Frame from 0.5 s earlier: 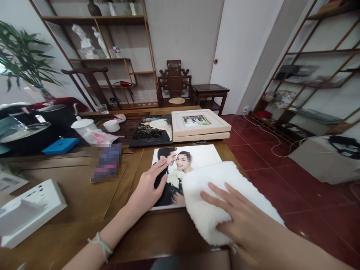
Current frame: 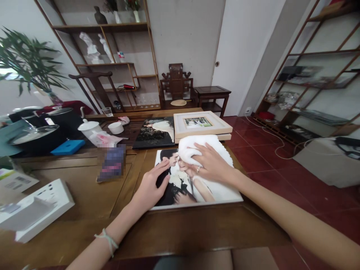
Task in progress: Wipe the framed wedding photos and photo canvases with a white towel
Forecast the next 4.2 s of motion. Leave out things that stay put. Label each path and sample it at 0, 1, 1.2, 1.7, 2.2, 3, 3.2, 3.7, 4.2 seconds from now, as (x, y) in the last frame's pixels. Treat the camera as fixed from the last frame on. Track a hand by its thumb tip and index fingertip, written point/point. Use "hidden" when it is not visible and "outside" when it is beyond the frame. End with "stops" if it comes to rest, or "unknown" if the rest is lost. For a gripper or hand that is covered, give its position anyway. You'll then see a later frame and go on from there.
white fluffy towel: (204, 152) (205, 155) (204, 153) (206, 190) (198, 162) (205, 154) (195, 167) (212, 192) (181, 152)
left hand: (170, 175)/(173, 166) (170, 176)/(174, 165) (170, 175)/(173, 165) (168, 174)/(173, 163) (166, 173)/(172, 163) (166, 173)/(170, 160) (163, 171)/(167, 156) (171, 176)/(174, 164) (171, 177)/(175, 166)
right hand: (191, 167)/(187, 162) (195, 173)/(190, 168) (190, 169)/(187, 165) (194, 229)/(188, 219) (183, 178)/(179, 174) (191, 167)/(185, 163) (185, 191)/(176, 187) (216, 224)/(200, 218) (167, 156)/(170, 163)

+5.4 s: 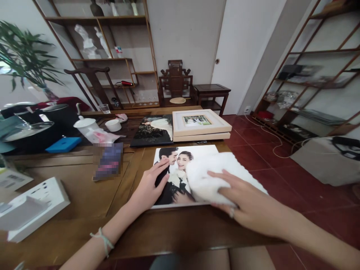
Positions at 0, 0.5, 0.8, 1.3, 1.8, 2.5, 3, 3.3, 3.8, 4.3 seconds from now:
white fluffy towel: (220, 178) (218, 166) (221, 192) (208, 150) (209, 182) (205, 192) (195, 150) (200, 165) (207, 157) (193, 178)
left hand: (169, 174)/(173, 163) (169, 174)/(173, 163) (169, 174)/(173, 163) (169, 174)/(172, 163) (170, 174)/(172, 163) (168, 174)/(173, 163) (169, 174)/(173, 163) (170, 174)/(173, 163) (169, 174)/(172, 163) (163, 169)/(166, 158)
right hand: (220, 203)/(211, 201) (213, 186)/(205, 183) (219, 225)/(207, 220) (199, 162)/(192, 158) (206, 209)/(194, 204) (192, 227)/(184, 216) (185, 165)/(179, 161) (192, 186)/(184, 183) (197, 173)/(188, 169) (186, 210)/(177, 207)

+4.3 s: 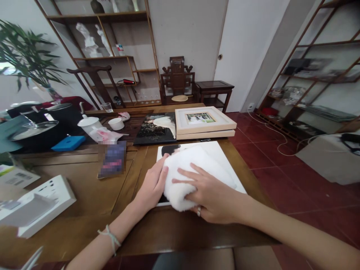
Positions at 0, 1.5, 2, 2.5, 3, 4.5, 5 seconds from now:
white fluffy towel: (197, 176) (218, 153) (219, 171) (215, 152) (218, 176) (207, 152) (205, 170)
left hand: (166, 167)/(169, 156) (173, 172)/(174, 160) stops
right hand: (191, 209)/(182, 205) (212, 168)/(205, 167) (217, 191)/(207, 188) (210, 171)/(204, 169) (219, 203)/(211, 203) (196, 167)/(191, 166) (201, 193)/(196, 192)

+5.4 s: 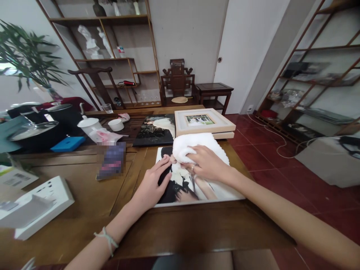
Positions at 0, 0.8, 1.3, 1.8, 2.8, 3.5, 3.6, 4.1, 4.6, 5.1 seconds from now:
white fluffy towel: (199, 151) (199, 157) (205, 172) (209, 162) (217, 168) (191, 150) (203, 150) (228, 190) (217, 149) (232, 202)
right hand: (188, 164)/(183, 163) (188, 171)/(184, 167) (193, 196)/(188, 193) (197, 177)/(192, 172) (217, 187)/(208, 189) (183, 159)/(181, 162) (194, 158)/(192, 162) (232, 217)/(220, 220) (210, 159)/(210, 161) (234, 230)/(218, 230)

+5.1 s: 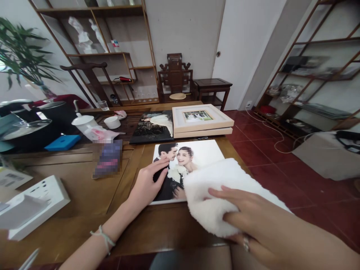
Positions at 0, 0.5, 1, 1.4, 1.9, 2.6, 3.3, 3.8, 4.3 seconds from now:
white fluffy towel: (229, 197) (211, 144) (225, 194) (206, 149) (216, 195) (200, 146) (199, 158) (199, 156) (202, 176)
right hand: (231, 226)/(216, 226) (202, 153)/(200, 153) (225, 224)/(214, 228) (197, 161)/(190, 159) (208, 222)/(196, 218) (192, 161)/(185, 160) (190, 174)/(188, 174) (189, 172)/(184, 171) (197, 202)/(191, 201)

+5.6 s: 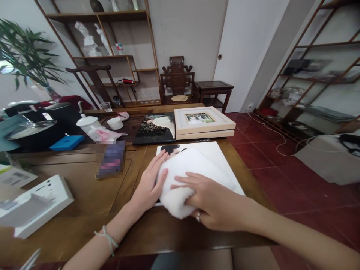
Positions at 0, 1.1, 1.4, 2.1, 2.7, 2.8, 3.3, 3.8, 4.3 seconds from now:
white fluffy towel: (196, 180) (202, 150) (222, 153) (213, 146) (220, 193) (216, 172) (224, 162) (221, 160) (221, 163)
left hand: (165, 170)/(169, 155) (171, 173)/(176, 167) stops
right hand: (191, 211)/(181, 210) (197, 159)/(193, 162) (216, 165)/(213, 167) (203, 157)/(201, 157) (220, 226)/(210, 226) (213, 195)/(207, 194) (218, 180)/(212, 181) (215, 176)/(210, 178) (213, 183)/(207, 184)

